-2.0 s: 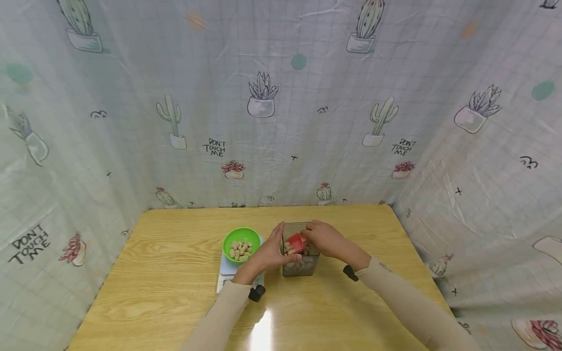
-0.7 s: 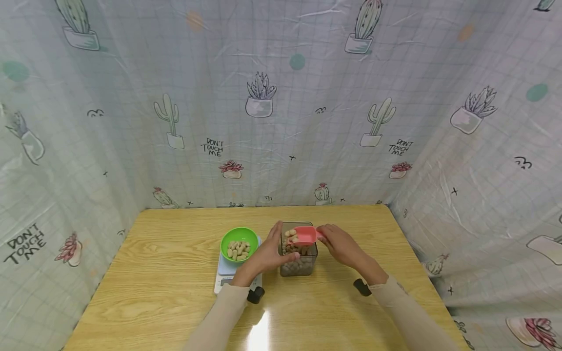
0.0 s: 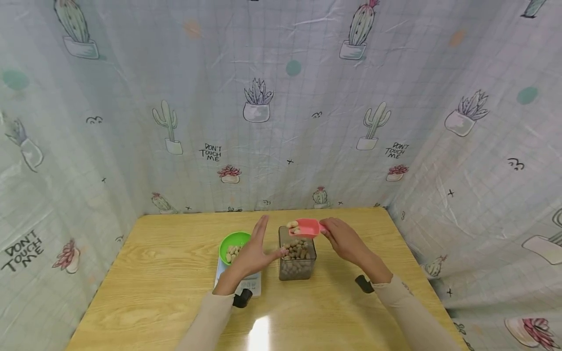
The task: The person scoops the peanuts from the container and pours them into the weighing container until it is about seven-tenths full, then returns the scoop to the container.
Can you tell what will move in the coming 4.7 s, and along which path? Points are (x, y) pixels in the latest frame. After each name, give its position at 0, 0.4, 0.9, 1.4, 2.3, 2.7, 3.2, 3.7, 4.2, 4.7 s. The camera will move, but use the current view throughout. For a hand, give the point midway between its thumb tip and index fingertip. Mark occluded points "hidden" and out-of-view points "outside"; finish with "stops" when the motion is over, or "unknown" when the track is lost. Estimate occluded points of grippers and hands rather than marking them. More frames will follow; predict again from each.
red plastic scoop: (307, 228) (304, 220) (290, 217) (271, 224) (257, 238) (254, 239) (253, 241) (257, 236) (274, 227) (293, 222)
scoopful of peanuts: (293, 227) (289, 220) (274, 217) (256, 225) (246, 241) (242, 247) hidden hidden hidden hidden
left hand: (274, 232) (256, 228) (235, 235) (228, 245) unknown
right hand: (318, 230) (313, 223) (299, 220) (280, 224) (266, 237) (263, 238) (261, 236) (269, 234) (287, 227) (305, 223)

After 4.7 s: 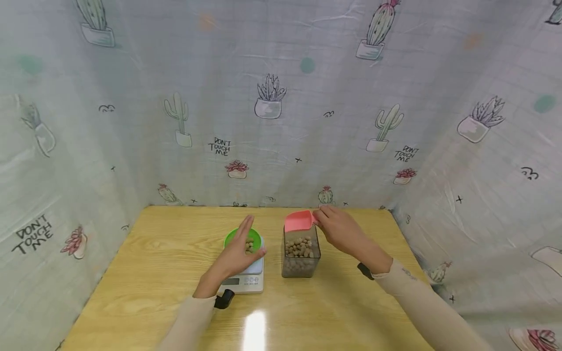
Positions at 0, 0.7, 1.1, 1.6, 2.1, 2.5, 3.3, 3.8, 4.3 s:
red plastic scoop: (299, 220) (306, 232) (306, 241) (304, 249) (301, 248) stops
left hand: (257, 232) (291, 238) stops
right hand: (312, 222) (317, 228) (314, 234) (310, 242) (309, 245) (308, 242) (306, 249) stops

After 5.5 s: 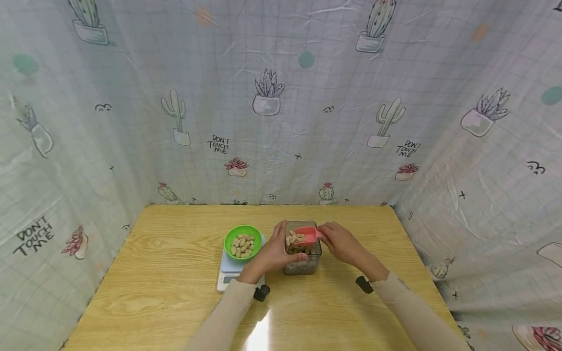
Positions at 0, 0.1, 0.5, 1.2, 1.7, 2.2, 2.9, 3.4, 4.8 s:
red plastic scoop: (305, 235) (306, 235) (309, 234) (311, 233) (314, 226) (312, 219) (286, 215) (270, 219) (258, 235)
scoopful of peanuts: (294, 237) (296, 237) (298, 235) (301, 233) (304, 226) (300, 218) (274, 217) (259, 220) (250, 239)
right hand: (316, 236) (316, 237) (320, 238) (323, 236) (326, 229) (323, 222) (297, 217) (281, 220) (268, 234)

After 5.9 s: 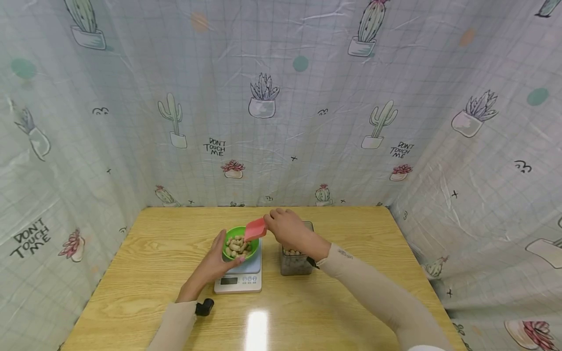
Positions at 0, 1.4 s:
red plastic scoop: (256, 229) (301, 223)
left hand: (231, 244) (237, 222)
right hand: (266, 227) (314, 225)

